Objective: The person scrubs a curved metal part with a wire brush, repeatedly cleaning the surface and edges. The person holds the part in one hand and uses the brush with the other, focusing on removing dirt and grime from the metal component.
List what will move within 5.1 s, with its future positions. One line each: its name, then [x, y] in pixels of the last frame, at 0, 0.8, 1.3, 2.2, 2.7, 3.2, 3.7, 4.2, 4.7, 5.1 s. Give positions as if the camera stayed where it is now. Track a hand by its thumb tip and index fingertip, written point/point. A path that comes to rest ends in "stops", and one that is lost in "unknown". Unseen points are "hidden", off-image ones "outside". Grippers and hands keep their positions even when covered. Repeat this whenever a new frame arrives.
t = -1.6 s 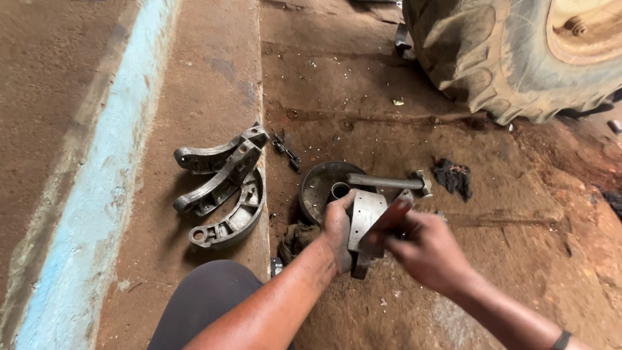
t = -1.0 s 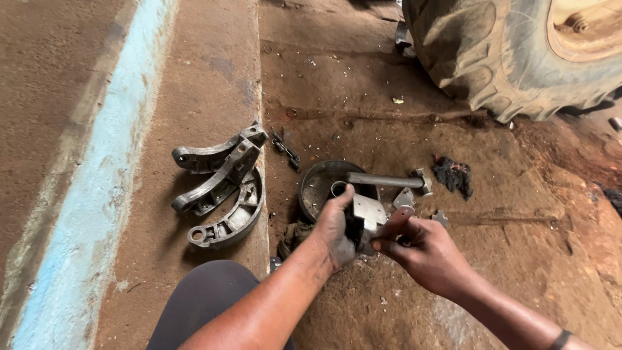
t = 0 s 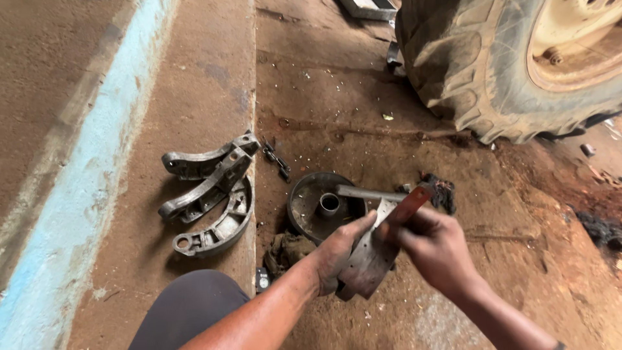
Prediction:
curved metal brake shoe: [371, 253] [361, 241] [355, 238] [357, 242] [348, 237] [350, 235] [364, 244] [365, 248] [366, 249] [370, 255]
flat reddish metal scraper blade: [404, 210] [369, 247] [368, 237] [383, 226] [380, 230] [385, 226] [399, 212] [397, 214] [405, 213] [399, 216]
left hand: [375, 209]/[398, 237] [348, 208]/[375, 223] [343, 206]/[376, 226] [343, 204]/[373, 221] [330, 202]/[368, 217] [332, 201]/[367, 211] [356, 200]/[384, 231] [360, 204]/[385, 229] [362, 202]/[390, 233] [367, 206]/[394, 233]
right hand: [388, 228]/[385, 226] [356, 261]/[351, 257] [354, 258]/[350, 255] [375, 248]/[365, 246] [367, 253]/[361, 250] [369, 248]/[364, 245] [387, 233]/[382, 227] [384, 235]/[377, 232] [384, 236]/[378, 233] [387, 233]/[380, 228]

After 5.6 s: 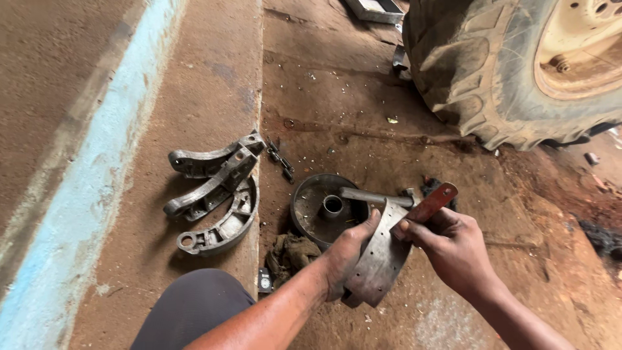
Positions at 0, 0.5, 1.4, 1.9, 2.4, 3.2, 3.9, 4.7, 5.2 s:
curved metal brake shoe: [379, 256] [379, 257] [384, 264] [375, 281] [390, 274] [399, 249] [394, 273] [368, 267] [370, 266]
flat reddish metal scraper blade: [426, 208] [418, 215] [413, 226] [400, 237] [438, 203] [441, 204] [448, 212] [394, 230] [397, 236]
left hand: [373, 209]/[402, 243] [371, 212]/[399, 240] [383, 222]/[409, 246] [379, 222]/[405, 244] [397, 251]/[407, 273] [390, 279]/[385, 251] [400, 263]/[401, 251] [349, 208]/[352, 217] [358, 202]/[387, 226]
right hand: [406, 229]/[401, 229] [402, 235]/[397, 236] [403, 230]/[400, 228] [393, 251]/[384, 248] [420, 219]/[417, 219] [420, 215]/[410, 223] [428, 217]/[420, 225] [395, 238]/[389, 231] [394, 243]/[386, 234]

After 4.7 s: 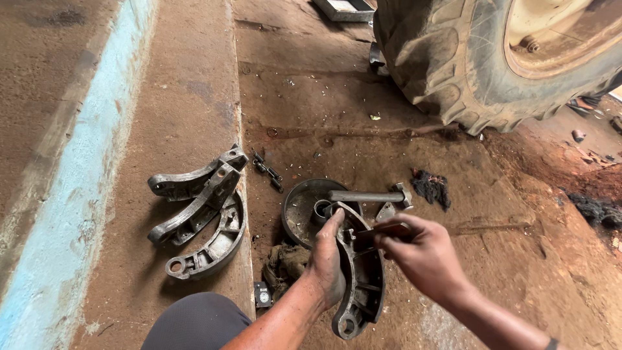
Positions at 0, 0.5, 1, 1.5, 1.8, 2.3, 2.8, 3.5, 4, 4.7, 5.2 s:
curved metal brake shoe: [361, 270] [361, 271] [363, 272] [354, 263] [352, 258] [356, 265] [360, 261] [363, 267] [358, 263] stops
flat reddish metal scraper blade: [380, 231] [383, 237] [388, 250] [390, 236] [388, 232] [390, 248] [392, 229] [400, 217] [399, 228] stops
left hand: [335, 214]/[341, 222] [342, 208]/[373, 228] [351, 215]/[386, 227] [351, 208]/[375, 221] [346, 206]/[367, 224] [352, 209]/[373, 234] [346, 208]/[374, 223] [350, 213]/[375, 230] [342, 209]/[370, 222] stops
right hand: [382, 239]/[376, 233] [381, 245]/[373, 236] [390, 256]/[382, 250] [385, 245]/[379, 239] [386, 241]/[376, 235] [389, 252]/[379, 249] [392, 235]/[386, 226] [400, 224]/[397, 224] stops

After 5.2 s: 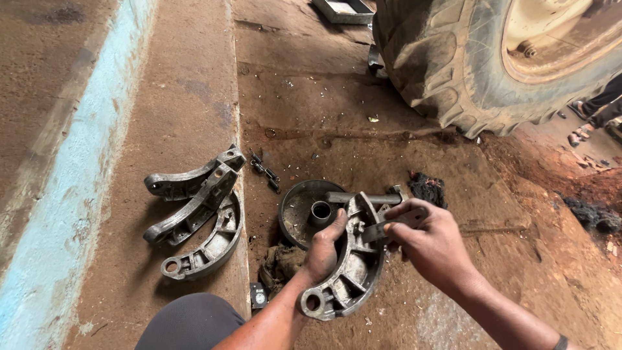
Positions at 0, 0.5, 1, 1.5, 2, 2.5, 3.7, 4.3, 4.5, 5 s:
curved metal brake shoe: [353, 263] [358, 270] [358, 277] [356, 274] [348, 266] [351, 265] [341, 256] [357, 280] [361, 276] [353, 257]
flat reddish metal scraper blade: [393, 225] [384, 224] [398, 240] [397, 247] [380, 234] [380, 229] [352, 267] [390, 278] [404, 282] [438, 232]
left hand: [340, 209]/[366, 223] [356, 215]/[375, 221] [363, 225]/[381, 241] [362, 227]/[379, 245] [346, 215]/[368, 222] [346, 216]/[367, 223] [331, 208]/[353, 218] [360, 259]/[375, 274] [358, 232]/[372, 240] [343, 215]/[368, 239]
right hand: [393, 224]/[389, 222] [387, 233]/[381, 227] [389, 247]/[378, 241] [388, 255]/[380, 248] [377, 247]/[370, 243] [377, 239]/[370, 235] [352, 281]/[345, 273] [407, 299]/[396, 286] [406, 286]/[399, 279] [426, 249]/[422, 231]

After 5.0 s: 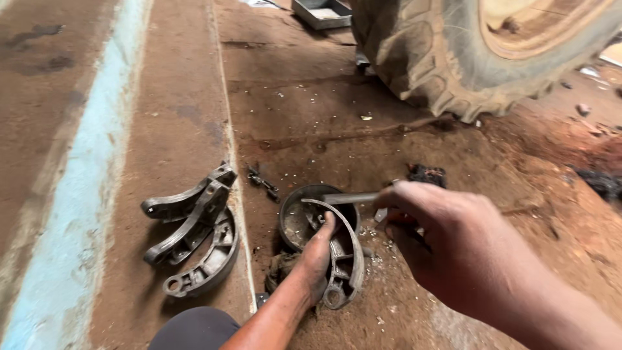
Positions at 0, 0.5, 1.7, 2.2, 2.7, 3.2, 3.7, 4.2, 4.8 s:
curved metal brake shoe: [342, 253] [345, 270] [172, 190] [156, 165] [138, 202] stops
curved metal brake shoe: [198, 269] [198, 269] [198, 269] [198, 269] [198, 269] [251, 250] [366, 287] [339, 270] [314, 266]
flat reddish metal scraper blade: [400, 218] [395, 210] [414, 206] [391, 203] [386, 208] [394, 209] [392, 220] [374, 219] [346, 245]
left hand: [327, 213]/[359, 233] [331, 215]/[363, 245] [171, 194]/[168, 179] [146, 168]/[148, 168] [202, 188]/[191, 186] [268, 237]/[251, 233] [349, 231]/[380, 250] [340, 225]/[367, 241] [331, 217]/[357, 230]
right hand: [391, 237]/[385, 219] [381, 222]/[376, 223] [406, 218]/[407, 217] [390, 214]/[388, 212] [391, 214]/[390, 212] [397, 214]/[399, 212] [397, 212]/[393, 199] [382, 213]/[385, 183] [349, 237]/[355, 226]

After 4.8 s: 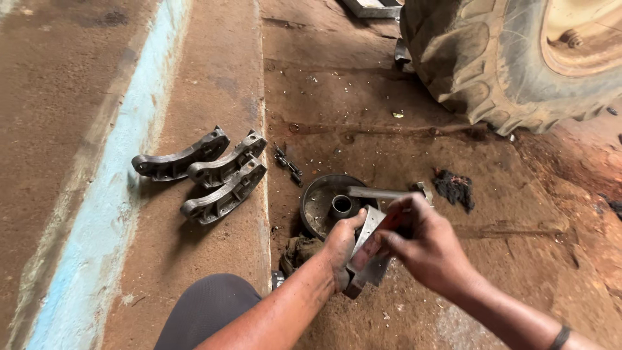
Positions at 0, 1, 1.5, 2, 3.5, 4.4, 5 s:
curved metal brake shoe: [366, 250] [387, 249] [402, 248] [412, 245] [396, 227] [389, 228] [383, 230]
flat reddish metal scraper blade: [380, 236] [399, 217] [428, 201] [441, 198] [435, 188] [397, 205] [412, 212]
left hand: [363, 207]/[388, 224] [379, 205]/[406, 230] [385, 211]/[404, 238] [386, 217]/[406, 240] [370, 198]/[394, 229] [352, 186]/[392, 219] [358, 196]/[388, 206]
right hand: [385, 229]/[392, 219] [408, 209]/[411, 188] [439, 190]/[443, 168] [466, 186]/[469, 171] [456, 192]/[451, 185] [419, 218]/[402, 207] [410, 227]/[391, 216]

